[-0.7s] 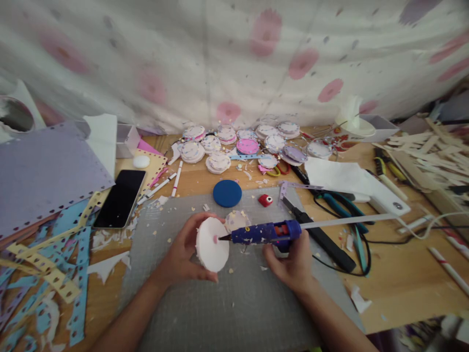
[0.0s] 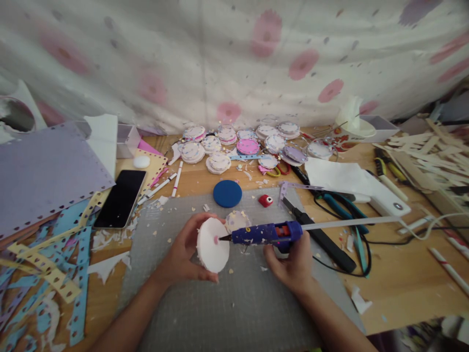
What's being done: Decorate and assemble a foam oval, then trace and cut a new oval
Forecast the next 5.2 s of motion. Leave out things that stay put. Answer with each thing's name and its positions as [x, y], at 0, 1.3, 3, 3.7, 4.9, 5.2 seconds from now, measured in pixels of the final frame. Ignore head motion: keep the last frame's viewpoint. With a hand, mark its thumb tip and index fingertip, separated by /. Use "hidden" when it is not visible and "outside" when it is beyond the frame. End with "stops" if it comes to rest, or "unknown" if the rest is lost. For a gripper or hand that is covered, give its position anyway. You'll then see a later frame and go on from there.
blue hot glue gun: [273, 233] [274, 235] [376, 241] [369, 244] stops
confetti-decorated foam oval: [237, 220] [237, 220] [237, 220] [250, 214] [223, 246] [223, 246]
left hand: [216, 289]/[211, 218] [216, 290]/[212, 218] [214, 270]/[204, 214] [213, 277]/[208, 216] [223, 284]/[219, 221] [223, 285]/[220, 221]
right hand: [271, 239]/[278, 240] [272, 241]/[280, 241] [368, 244]/[397, 251] [243, 227]/[250, 204] [224, 271]/[225, 224] [223, 271]/[224, 224]

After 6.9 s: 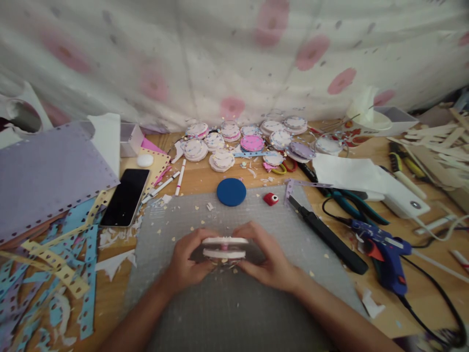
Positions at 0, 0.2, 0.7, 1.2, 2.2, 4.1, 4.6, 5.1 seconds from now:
white foam oval with pink bead: [224, 242] [225, 251] [224, 249] [224, 246] [213, 254] [208, 281] stops
confetti-decorated foam oval: [224, 254] [225, 261] [223, 259] [223, 257] [213, 247] [207, 273] stops
left hand: [220, 258]/[220, 242] [221, 267]/[225, 248] [220, 266]/[223, 248] [221, 260]/[222, 240] [209, 237]/[213, 222] unknown
right hand: [236, 261]/[232, 246] [236, 268]/[231, 251] [237, 264]/[231, 249] [237, 258]/[233, 244] [333, 222]/[324, 244] outside [213, 303]/[207, 239] [227, 262]/[218, 237]

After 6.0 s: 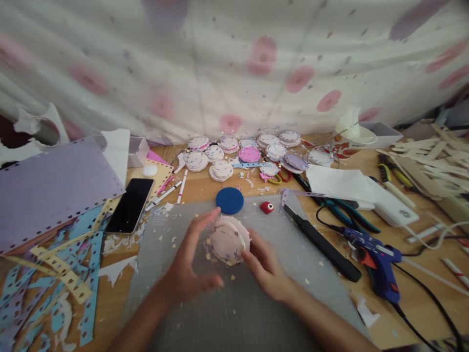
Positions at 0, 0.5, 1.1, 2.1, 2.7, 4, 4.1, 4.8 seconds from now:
white foam oval with pink bead: [231, 237] [228, 243] [226, 244] [226, 246] [225, 245] [227, 252] [227, 250] [211, 222]
confetti-decorated foam oval: [227, 242] [226, 257] [225, 257] [223, 258] [224, 258] [225, 247] [224, 245] [207, 218]
left hand: [221, 280]/[214, 215] [219, 259]/[216, 237] [219, 260]/[214, 242] [216, 262]/[213, 242] [220, 263]/[216, 238] [234, 267]/[238, 231] [233, 262]/[232, 229] [217, 238]/[212, 204]
right hand: [241, 252]/[230, 245] [243, 269]/[232, 244] [241, 264]/[233, 249] [239, 263]/[232, 252] [241, 259]/[231, 246] [237, 235]/[235, 245] stops

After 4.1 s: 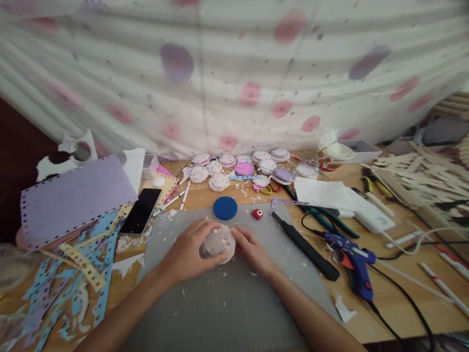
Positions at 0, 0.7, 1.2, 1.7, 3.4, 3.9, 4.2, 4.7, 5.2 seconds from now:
white foam oval with pink bead: [220, 247] [208, 224] [202, 194] stops
confetti-decorated foam oval: [218, 242] [205, 221] [201, 191] stops
large white foam sheet with cutouts: [133, 166] [133, 166] [133, 166] [133, 166] [133, 166] [133, 166] [133, 166] [133, 166] [129, 150]
left hand: [223, 254]/[224, 227] [212, 236]/[209, 208] [207, 203]/[199, 176] [130, 202]/[132, 216] [122, 199]/[121, 199] unknown
right hand: [230, 230]/[228, 242] [228, 231]/[224, 245] [222, 239]/[227, 253] [226, 233]/[226, 245] [253, 284]/[233, 278] [252, 283]/[233, 278] [264, 276]/[247, 272] [255, 278]/[240, 279] [254, 275]/[241, 279]

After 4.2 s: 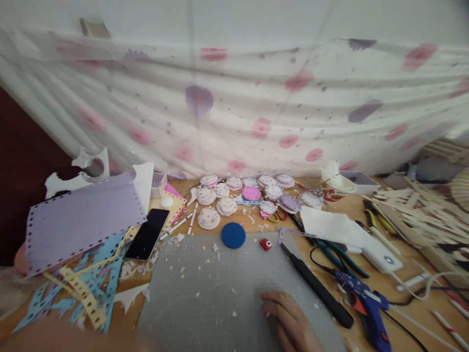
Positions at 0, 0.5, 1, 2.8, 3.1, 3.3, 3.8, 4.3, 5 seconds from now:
large white foam sheet with cutouts: [144, 182] [144, 182] [142, 168] hidden [198, 326] outside outside [146, 328] [228, 319]
black utility knife: [318, 287] [318, 287] [318, 287] [318, 287] [318, 287] [318, 287] [318, 287] [318, 287] [312, 279]
right hand: [279, 319]/[262, 314] [269, 321]/[254, 322] [268, 318]/[255, 322] [274, 320]/[259, 316] [312, 321]/[295, 311] [333, 345]/[320, 328] outside/[346, 351] [319, 341]/[306, 331] [310, 287]/[311, 271]

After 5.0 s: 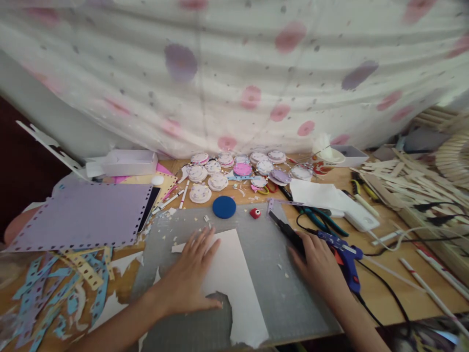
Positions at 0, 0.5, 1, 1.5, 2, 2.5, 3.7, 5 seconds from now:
black utility knife: [295, 240] [302, 253] [288, 238] [285, 234] [293, 243] [293, 243] [293, 243] hidden
left hand: [218, 306]/[223, 242] [202, 298]/[212, 245] [205, 294]/[216, 244] [209, 291]/[219, 246] stops
right hand: [292, 246]/[294, 232] [296, 261]/[296, 243] [299, 261]/[290, 226] [285, 234]/[278, 220] [226, 252]/[219, 233] [226, 252]/[220, 233] [226, 252]/[220, 233] [258, 209]/[253, 205]

